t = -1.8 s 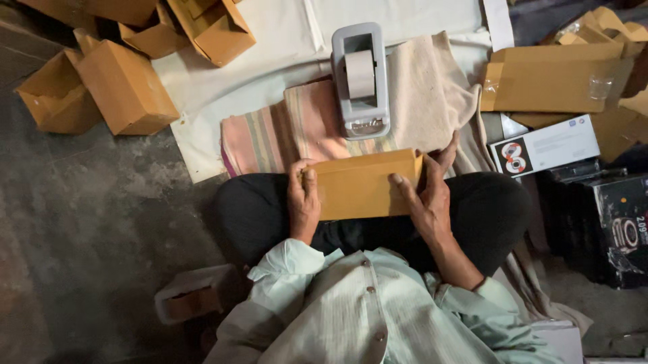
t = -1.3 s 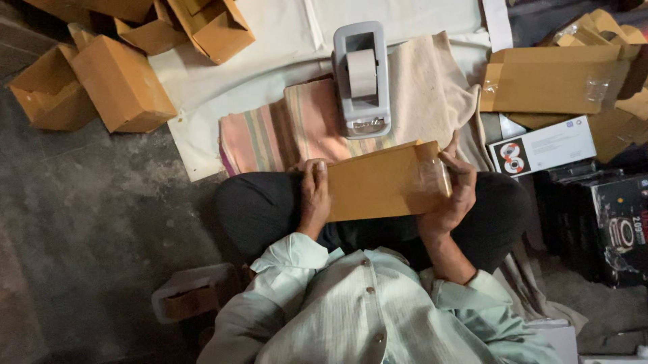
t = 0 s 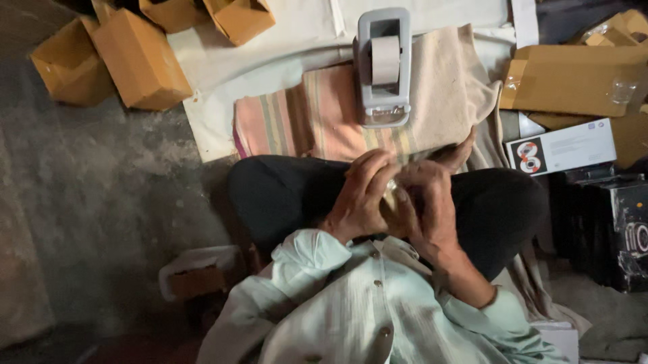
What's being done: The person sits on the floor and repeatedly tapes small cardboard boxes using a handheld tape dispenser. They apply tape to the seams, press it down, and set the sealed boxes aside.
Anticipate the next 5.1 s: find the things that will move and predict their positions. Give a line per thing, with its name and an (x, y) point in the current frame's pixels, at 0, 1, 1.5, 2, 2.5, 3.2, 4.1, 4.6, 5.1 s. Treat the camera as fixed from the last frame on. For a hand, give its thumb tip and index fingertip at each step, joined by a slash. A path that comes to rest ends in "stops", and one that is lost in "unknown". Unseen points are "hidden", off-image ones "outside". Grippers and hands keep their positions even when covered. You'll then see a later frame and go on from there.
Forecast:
small brown cardboard box: (395, 202) (387, 187) (394, 173) (376, 176) (387, 179) (378, 176) (370, 189) (383, 179) (381, 177)
left hand: (406, 202)/(397, 167) (388, 184)/(354, 151) (389, 201)/(369, 146) (342, 134)/(339, 151) (385, 191)/(357, 146) (435, 155)/(424, 150) (398, 212)/(379, 154) (367, 214)/(356, 151) (364, 210)/(360, 148)
right hand: (399, 195)/(409, 169) (431, 158)/(424, 151) (425, 147)/(426, 140) (420, 148)/(415, 146) (424, 148)/(419, 145) (457, 147)/(473, 132) (407, 164)/(405, 143) (420, 155)/(417, 137) (405, 168)/(419, 135)

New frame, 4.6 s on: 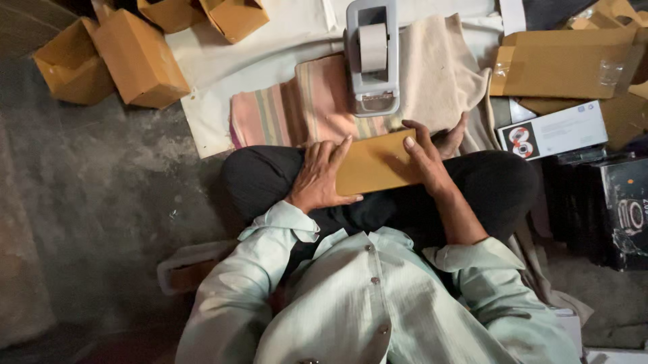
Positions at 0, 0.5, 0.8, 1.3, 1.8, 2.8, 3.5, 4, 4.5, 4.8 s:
small brown cardboard box: (375, 164) (373, 161) (374, 163) (386, 170) hidden hidden hidden hidden hidden hidden
small brown cardboard box: (562, 64) (562, 64) (562, 64) (562, 64) (562, 64) (558, 50) (378, 162) (376, 172) (366, 169) (366, 173)
left hand: (360, 198)/(348, 135) (358, 194)/(352, 132) (355, 192)/(343, 133) (372, 197)/(355, 140) (362, 170)/(358, 144) (352, 165)/(345, 147) (344, 133)/(366, 120) (368, 143)/(352, 112) (351, 143)/(336, 114) (344, 140)/(347, 133)
right hand: (409, 140)/(406, 125) (396, 152)/(408, 121) (403, 146)/(412, 122) (418, 171)/(436, 130) (498, 79)/(499, 71) (563, 40)/(565, 27) (386, 132)/(401, 104) (398, 144)/(405, 125) (371, 142)/(400, 108) (371, 142)/(382, 133)

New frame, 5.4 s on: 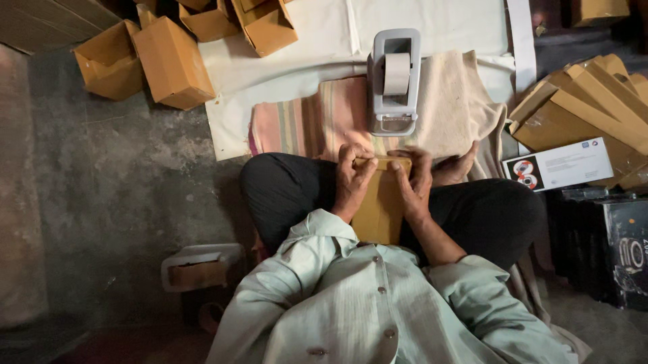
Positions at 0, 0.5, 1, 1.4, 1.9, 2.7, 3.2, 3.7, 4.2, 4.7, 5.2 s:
small brown cardboard box: (380, 200) (382, 192) (381, 184) (382, 183) (381, 183) (377, 186) (372, 184) (371, 181) (371, 181) (377, 181) (378, 184)
left hand: (375, 161)/(368, 157) (385, 153)/(375, 144) (376, 141)/(366, 132) (374, 123)/(355, 109) (378, 110)/(376, 117) (367, 140)/(367, 143) (370, 140)/(363, 150) (366, 142)/(366, 150) (369, 140)/(355, 156) (359, 139)/(346, 132) (373, 145)/(364, 141)
right hand: (400, 166)/(408, 152) (400, 156)/(403, 139) (401, 141)/(401, 138) (404, 141)/(395, 143) (400, 137)/(393, 145) (394, 143)/(388, 150) (394, 144)/(392, 156) (390, 140)/(383, 151) (386, 140)/(386, 149) (388, 139)/(388, 142) (380, 144)/(384, 143)

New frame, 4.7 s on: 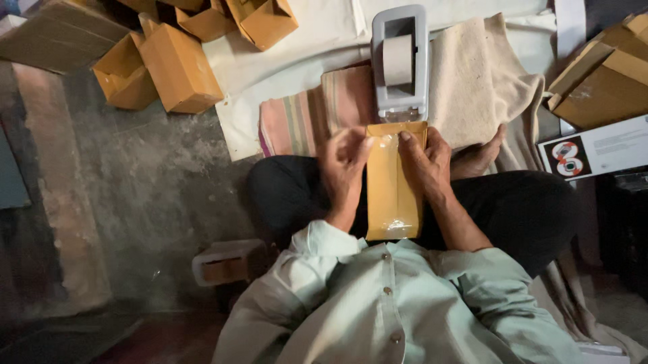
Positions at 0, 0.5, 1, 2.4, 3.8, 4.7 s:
small brown cardboard box: (395, 182) (397, 185) (395, 193) (399, 210) (403, 179) (419, 191)
left hand: (372, 140)/(360, 131) (392, 141)/(383, 135) (368, 113)/(401, 126) (397, 148)/(391, 138) (354, 165)/(347, 159) (477, 211)/(453, 148)
right hand: (407, 135)/(409, 136) (398, 141)/(405, 137) (395, 151)/(402, 145) (391, 182)/(399, 167) (440, 174)/(465, 159) (455, 189)/(485, 160)

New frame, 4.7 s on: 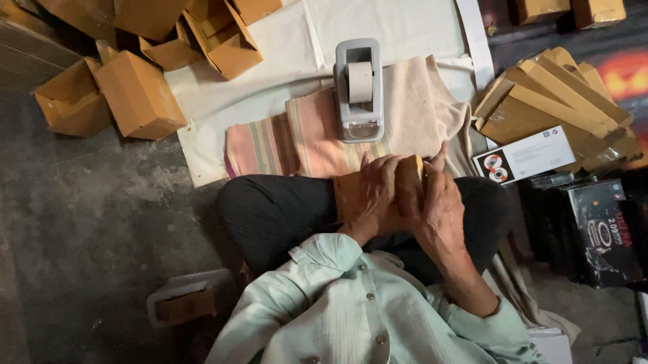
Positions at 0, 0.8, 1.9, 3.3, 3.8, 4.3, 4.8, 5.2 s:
small brown cardboard box: (377, 194) (363, 188) (366, 176) (360, 177) stops
left hand: (425, 207)/(400, 154) (401, 180)/(376, 151) (324, 159)/(321, 144) (321, 151)/(320, 158) (324, 151)/(322, 156) stops
right hand: (406, 188)/(425, 163) (388, 180)/(407, 147) (411, 153)/(410, 147) (402, 156)/(402, 146) stops

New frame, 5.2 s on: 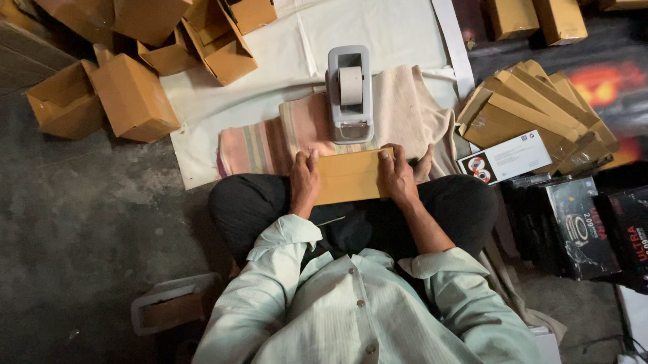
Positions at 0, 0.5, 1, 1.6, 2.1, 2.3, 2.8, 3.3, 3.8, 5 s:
small brown cardboard box: (348, 177) (418, 118) hidden hidden hidden hidden hidden hidden hidden hidden
small brown cardboard box: hidden hidden (521, 118) (505, 118) (493, 122) (539, 74) (347, 191) (335, 202) (335, 206) (343, 200)
left hand: (315, 152)/(310, 158) (281, 155)/(307, 155) (330, 165)/(324, 168) (328, 171)/(323, 170) (327, 172)/(321, 172) (330, 170)/(323, 170) (314, 160)/(316, 141) (307, 163)/(317, 162) (319, 162)/(320, 157) (333, 162)/(323, 157)
right hand: (387, 155)/(386, 148) (468, 121)/(467, 115) (471, 117)/(478, 111) (497, 111)/(510, 95) (510, 112)/(525, 95) (554, 77)/(574, 64) (371, 173)/(378, 153) (357, 162)/(355, 163) (354, 163)/(348, 161) (352, 162)/(347, 173)

